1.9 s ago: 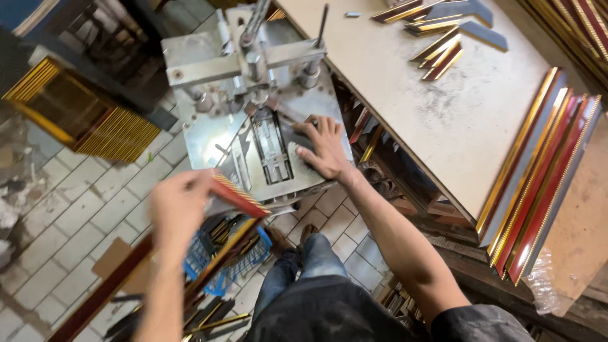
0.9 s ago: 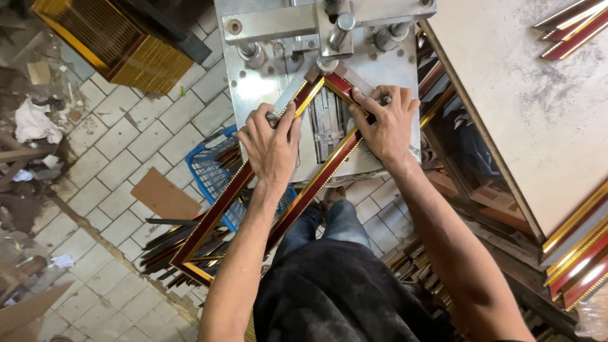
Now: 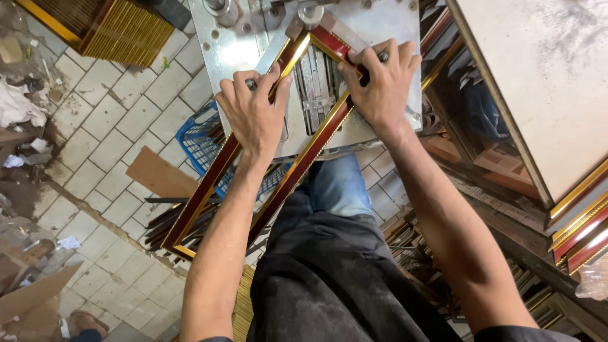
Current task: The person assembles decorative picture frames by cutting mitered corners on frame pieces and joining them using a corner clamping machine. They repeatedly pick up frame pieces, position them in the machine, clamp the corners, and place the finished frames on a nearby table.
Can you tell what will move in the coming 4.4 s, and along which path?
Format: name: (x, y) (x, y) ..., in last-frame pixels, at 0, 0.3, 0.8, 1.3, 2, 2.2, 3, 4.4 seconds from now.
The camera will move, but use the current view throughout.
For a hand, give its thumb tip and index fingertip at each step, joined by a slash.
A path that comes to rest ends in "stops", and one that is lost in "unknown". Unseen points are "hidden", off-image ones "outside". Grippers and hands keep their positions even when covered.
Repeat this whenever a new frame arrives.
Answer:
red and gold rectangular picture frame: (263, 152) (259, 156) (262, 141) (381, 91) outside outside outside hidden
long red and gold moulding strip: (579, 192) (579, 192) (579, 192) (579, 192) (579, 192) (579, 192) (579, 192) (434, 131)
left hand: (289, 81)/(276, 67) (287, 87)/(278, 74) (226, 159)/(203, 148) (330, 143)/(320, 123) outside outside outside (289, 108)/(280, 85)
right hand: (340, 64)/(355, 59) (340, 72)/(353, 66) (336, 86)/(337, 68) (518, 166)/(514, 161) outside outside outside (389, 116)/(385, 95)

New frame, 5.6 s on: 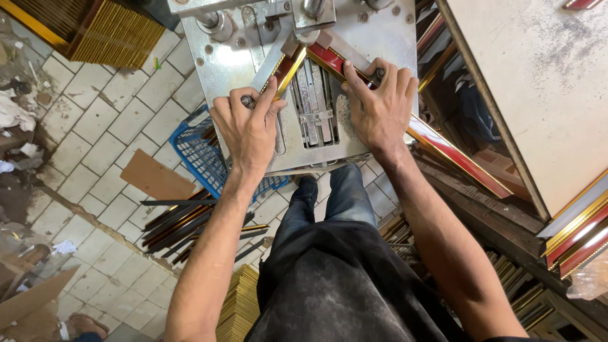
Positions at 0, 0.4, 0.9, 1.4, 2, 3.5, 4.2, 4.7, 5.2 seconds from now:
long red and gold moulding strip: (410, 123) (414, 120) (416, 122) (415, 123) (415, 123) (414, 122) (413, 119) (422, 121) (457, 161)
short red and gold moulding piece: (283, 73) (283, 68) (284, 71) (280, 72) (279, 73) (288, 64) (284, 69) (283, 64) (372, 78)
left hand: (284, 102)/(275, 82) (308, 93)/(274, 63) (347, 40)/(306, 20) (343, 43)/(302, 18) (343, 41)/(301, 16) (312, 56)/(289, 37) (281, 100)/(271, 86) (278, 95)/(269, 85) (264, 153)/(253, 141)
right hand: (348, 86)/(347, 63) (348, 81)/(349, 59) (348, 83)/(350, 59) (347, 83)/(350, 60) (346, 83)/(350, 61) (345, 81)/(349, 60) (348, 77)/(355, 69) (344, 82)/(347, 55) (461, 216)/(475, 192)

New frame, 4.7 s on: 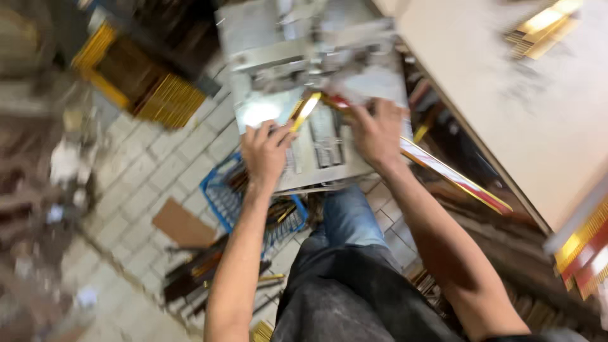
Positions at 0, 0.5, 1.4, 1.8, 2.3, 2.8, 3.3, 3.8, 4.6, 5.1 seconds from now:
long red and gold moulding strip: (416, 152) (453, 186) (575, 129) (575, 129) (575, 129) (575, 129) (575, 129) (575, 129) (552, 120) (481, 107)
short red and gold moulding piece: (301, 114) (371, 119) outside outside hidden hidden hidden hidden hidden (588, 19)
long red and gold moulding strip: (579, 214) (579, 214) outside (509, 160) (402, 159) (398, 149) (402, 149) (402, 198) (384, 186) (412, 226)
short red and gold moulding piece: hidden hidden (508, 54) (291, 131) (299, 114) (302, 118) (305, 112) (292, 160) (298, 257) (248, 226)
left hand: (297, 136)/(290, 129) (285, 179)/(276, 170) (486, 61)/(481, 57) (287, 152)/(285, 141) (300, 137)/(289, 127) (302, 139)/(292, 126) (304, 133)/(294, 121) (315, 184)/(310, 164) (352, 193)/(361, 176) (353, 196)/(359, 179)
right hand: (349, 125)/(350, 104) (469, 242)/(477, 216) outside (519, 223)/(527, 201) (398, 169)/(398, 152) (349, 125)/(349, 108) (350, 119)/(351, 111) (412, 210)/(415, 189) (525, 157)/(570, 140) (392, 179)/(380, 182)

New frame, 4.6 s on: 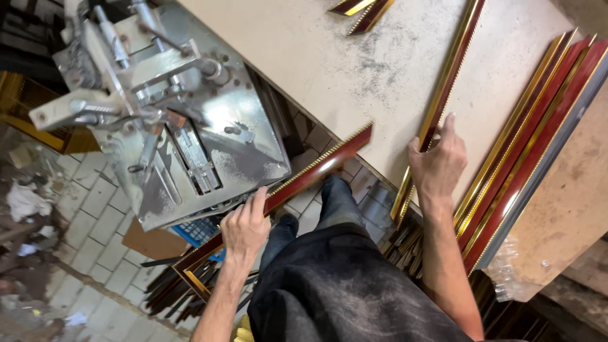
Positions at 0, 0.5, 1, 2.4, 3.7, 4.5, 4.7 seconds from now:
long red and gold moulding strip: (443, 95) (337, 107) (237, 242) (222, 215) (79, 256) (159, 224) (162, 215)
short red and gold moulding piece: hidden (364, 18) (233, 143) (218, 128) (203, 202) (226, 140) (222, 126)
long red and gold moulding strip: (277, 195) (286, 232) (200, 269) (159, 217) (133, 311) (213, 240) (216, 231)
short red and gold moulding piece: (197, 283) (133, 266) outside (120, 323) outside (118, 333) (124, 321)
left hand: (256, 204)/(260, 187) (234, 217)/(232, 201) (196, 265)/(182, 258) (197, 156)/(183, 151) outside (202, 162)/(186, 151) (198, 169)/(184, 159)
right hand: (423, 137)/(459, 113) (281, 188)/(274, 191) (245, 150)/(249, 134) (229, 136)/(239, 127) (235, 139)/(242, 111) (241, 153)/(239, 138) (237, 137)/(239, 126)

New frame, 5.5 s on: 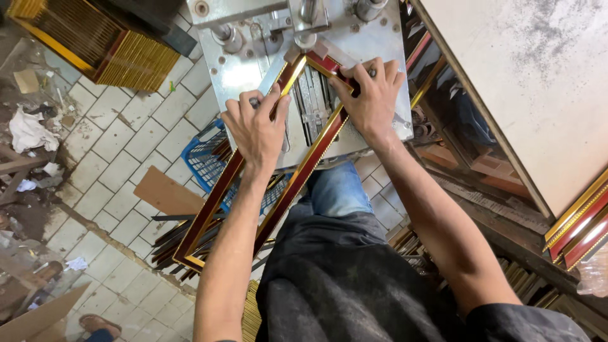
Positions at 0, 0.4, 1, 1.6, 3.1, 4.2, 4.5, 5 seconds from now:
long red and gold moulding strip: (237, 161) (234, 159) (320, 146) hidden hidden hidden hidden hidden
short red and gold moulding piece: (331, 72) (333, 72) (468, 130) hidden hidden hidden hidden hidden
long red and gold moulding strip: (293, 188) (288, 190) (344, 196) hidden hidden hidden hidden hidden
short red and gold moulding piece: hidden hidden hidden outside outside (408, 128) (356, 121) (321, 136)
long red and gold moulding strip: hidden hidden outside outside outside outside outside (595, 157)
left hand: (288, 101)/(277, 91) (287, 102)/(273, 86) (292, 166)/(273, 152) (322, 112)/(312, 101) (315, 117)/(313, 112) (421, 120)/(414, 102) (382, 126)/(371, 118) (325, 154)/(321, 143)
right hand: (331, 82)/(348, 74) (330, 88)/(347, 64) (350, 210)/(349, 188) outside outside (468, 115)/(461, 99) (606, 89)/outside outside

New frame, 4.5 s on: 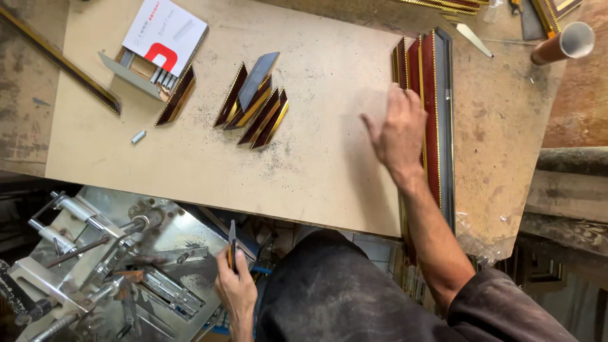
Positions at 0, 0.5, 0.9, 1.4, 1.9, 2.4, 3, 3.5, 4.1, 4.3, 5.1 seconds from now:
short red and gold moulding piece: (232, 247) (218, 274) (175, 269) (172, 252) (165, 253) (163, 248) hidden hidden hidden hidden hidden
long red and gold moulding strip: (402, 143) (391, 167) (252, 282) (226, 254) (229, 255) (236, 254) (335, 140) (339, 122) stops
short red and gold moulding piece: hidden hidden hidden hidden hidden hidden hidden (268, 113) (198, 245) (156, 285) (154, 268)
long red and gold moulding strip: hidden hidden hidden hidden hidden hidden (420, 160) (410, 140) (332, 216) (288, 276) (226, 256)
left hand: (240, 250)/(233, 244) (215, 301)/(209, 293) (171, 301)/(158, 301) (172, 280)/(154, 279) (168, 282)/(149, 281) (161, 277)/(145, 276) (224, 286)/(213, 283) (270, 138)/(250, 126) (196, 266)/(184, 259) (169, 300)/(158, 297) (169, 283)/(152, 281)
right hand: (358, 117)/(383, 92) (392, 137)/(393, 131) (232, 263)/(216, 258) (203, 240)/(191, 235) (195, 246)/(181, 238) (200, 251)/(178, 241) (368, 194)/(362, 169) (398, 147)/(424, 128) (353, 214)/(345, 197) (268, 260)/(240, 259) (199, 242)/(185, 235)

